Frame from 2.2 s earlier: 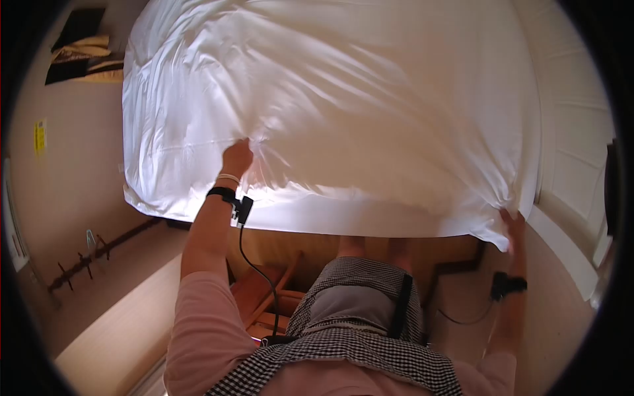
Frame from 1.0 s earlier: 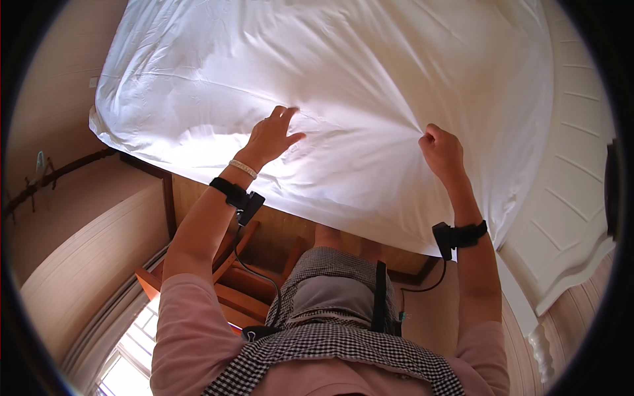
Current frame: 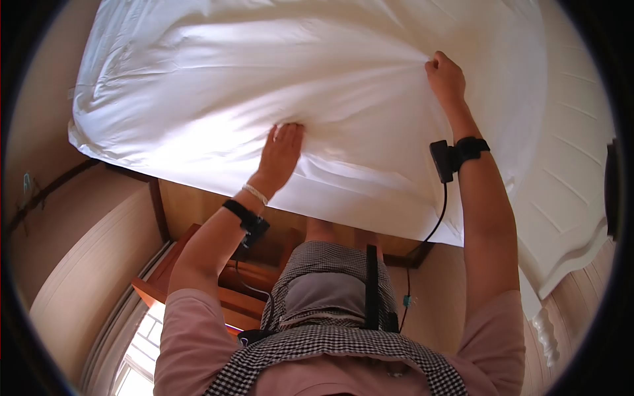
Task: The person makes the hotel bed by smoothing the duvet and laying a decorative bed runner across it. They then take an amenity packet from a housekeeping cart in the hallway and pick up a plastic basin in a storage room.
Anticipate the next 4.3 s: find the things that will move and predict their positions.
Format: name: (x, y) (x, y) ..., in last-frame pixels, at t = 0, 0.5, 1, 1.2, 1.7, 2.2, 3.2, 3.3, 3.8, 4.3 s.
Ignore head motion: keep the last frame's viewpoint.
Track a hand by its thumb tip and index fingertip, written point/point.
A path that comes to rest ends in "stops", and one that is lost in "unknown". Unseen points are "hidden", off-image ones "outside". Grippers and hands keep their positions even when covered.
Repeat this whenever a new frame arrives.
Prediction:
white duvet: (312, 104) (389, 117) (434, 99) (440, 80) (408, 64) (390, 68) (309, 41) (273, 41) (179, 87) (152, 80)
left hand: (296, 150)/(300, 127) (277, 213)/(283, 209) (295, 250)/(297, 247) (281, 249)/(281, 246) (281, 206)/(291, 202) (303, 233)/(300, 229) (265, 199)/(261, 176) (238, 205)/(233, 182) (133, 195)/(136, 198) (85, 156)/(83, 165)
right hand: (431, 61)/(435, 66) (477, 235)/(487, 239) (485, 250)/(486, 250) (490, 260)/(484, 256) (478, 247)/(480, 246) (485, 235)/(490, 235) (489, 242)/(503, 241) (479, 245)/(495, 244) (224, 225)/(230, 218) (218, 186)/(223, 198)

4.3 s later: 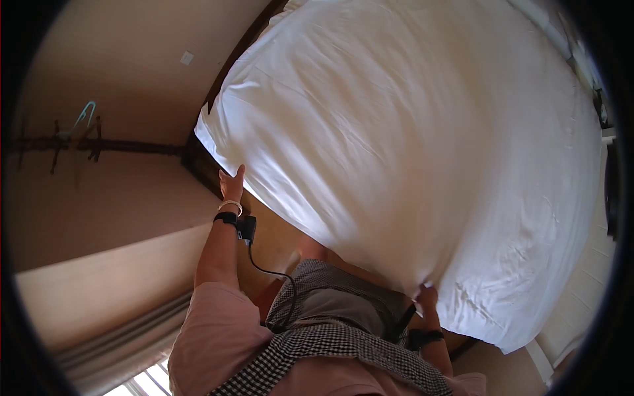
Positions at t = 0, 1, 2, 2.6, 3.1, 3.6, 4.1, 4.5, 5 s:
white duvet: (406, 158) (358, 166) (382, 166) (341, 113) (332, 112) (428, 139) stops
left hand: (242, 166)/(222, 170) (182, 157)/(190, 162) (182, 173)/(185, 182) (165, 146)/(179, 150) (162, 181)/(166, 184) (231, 155)/(235, 133) (311, 217)/(318, 188) (443, 264)/(443, 240) (496, 281)/(497, 264)
right hand: (420, 285)/(419, 295) (385, 284)/(377, 281) (360, 279)/(353, 277) (307, 254)/(313, 247) (289, 262)/(293, 259) (345, 276)/(360, 277) (448, 341)/(456, 346) (472, 290)/(487, 275) (543, 325)/(549, 325)

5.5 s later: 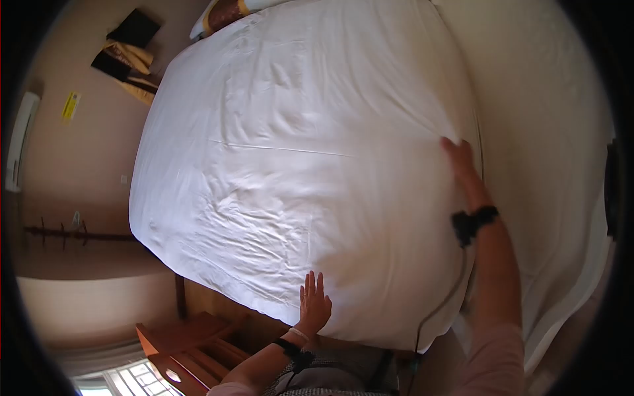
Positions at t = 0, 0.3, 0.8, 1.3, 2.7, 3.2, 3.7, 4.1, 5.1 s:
white duvet: (312, 163) (302, 185) (297, 199) (253, 182) (197, 209) (226, 199) (220, 218) (218, 220) (211, 223)
left hand: (330, 296)/(321, 274) (341, 295)/(335, 275) (310, 331)/(317, 315) (232, 350)/(238, 348) (184, 264)/(189, 262) (187, 260)/(189, 261) (188, 262)/(191, 264) (189, 262)/(191, 262) (177, 276)/(179, 276)
right hand: (444, 139)/(449, 144) (456, 162)/(458, 172) (433, 293)/(442, 292) (405, 333)/(418, 323) (242, 310)/(244, 311) (290, 352)/(285, 348) (274, 331)/(269, 329) (266, 332)/(263, 332) (268, 351)/(265, 354)

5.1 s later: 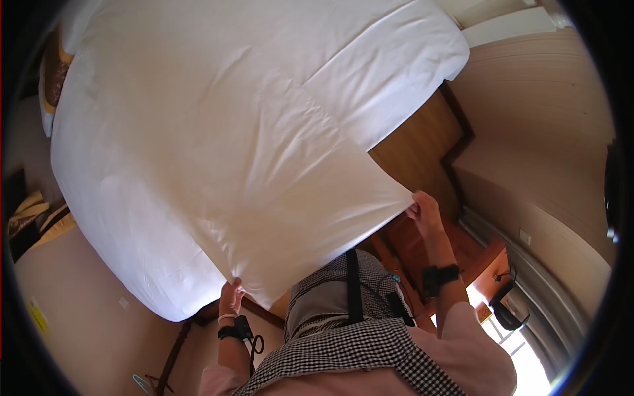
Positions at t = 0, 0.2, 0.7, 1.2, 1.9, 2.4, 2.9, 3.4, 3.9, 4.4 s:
white duvet: (208, 163) (197, 162) (161, 195) (148, 151) stops
left hand: (244, 276)/(245, 276) (251, 273)/(247, 273) (222, 312)/(205, 305) (201, 371)/(199, 366) (173, 360)/(174, 356) (159, 347)/(160, 344) (133, 347)/(133, 344) (95, 288)/(97, 284) (61, 239)/(64, 236) (50, 192)/(52, 187)
right hand: (409, 195)/(411, 203) (399, 195)/(401, 198) (292, 221)/(286, 198) (197, 275)/(190, 252) (154, 305)/(141, 294) (150, 302)/(135, 287) (144, 267)/(143, 261) (105, 277)/(102, 261) (75, 238)/(75, 233) (50, 187)/(52, 174)

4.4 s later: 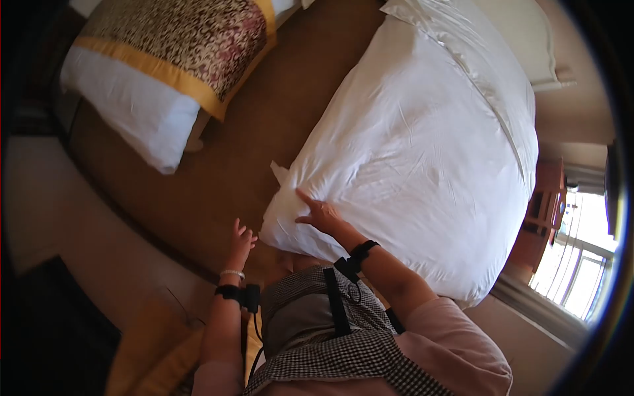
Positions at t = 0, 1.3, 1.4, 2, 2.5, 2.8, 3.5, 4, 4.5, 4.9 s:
white duvet: (416, 153) (385, 128) (377, 133) (391, 148) (387, 139) (384, 141) (396, 107) (398, 106) (396, 109) (409, 88)
left hand: (249, 230)/(237, 219) (261, 109)/(264, 114) (258, 121)/(261, 125) (274, 151)/(273, 161) (288, 180)/(289, 182) (288, 175)/(291, 175) (299, 172)/(300, 178) (302, 168)/(310, 176) (298, 160)/(303, 170) (293, 173)/(291, 178)
right hand: (304, 212)/(312, 182) (267, 162)/(287, 151) (268, 167)/(288, 154) (287, 175)/(304, 174) (279, 173)/(282, 174) (280, 174)/(282, 177) (287, 165)/(298, 166) (290, 161)/(297, 166) (289, 157)/(289, 158) (287, 154)/(285, 157)

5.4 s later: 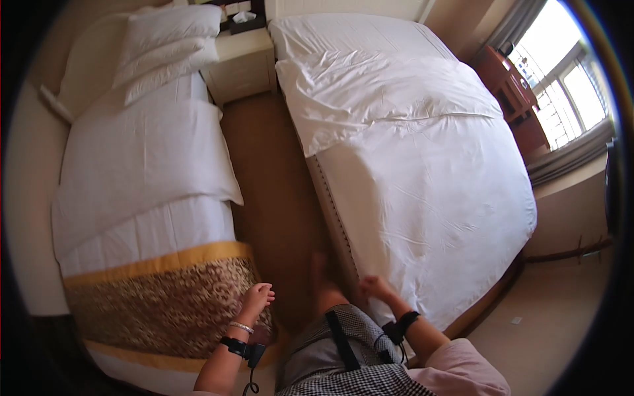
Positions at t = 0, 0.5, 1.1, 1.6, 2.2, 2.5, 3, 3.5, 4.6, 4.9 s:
white duvet: (416, 178) (411, 121) (401, 129) (419, 145) (419, 156) (417, 153) (414, 173) (415, 183) (405, 119) (391, 75)
left hand: (269, 284)/(273, 285) (267, 125)/(268, 132) (351, 139)/(367, 135) (360, 147)/(362, 145) (383, 158)/(384, 155) (359, 159)/(364, 161) (342, 142)/(335, 149) (323, 154)/(320, 157) (319, 67)/(319, 65) (284, 63)/(292, 65)
right hand: (361, 282)/(359, 286) (325, 126)/(326, 132) (374, 189)/(361, 191) (371, 190)/(365, 191) (380, 184)/(384, 186) (371, 188)/(374, 185) (377, 266)/(363, 266) (373, 292)/(368, 289) (344, 129)/(345, 137) (355, 85)/(359, 91)

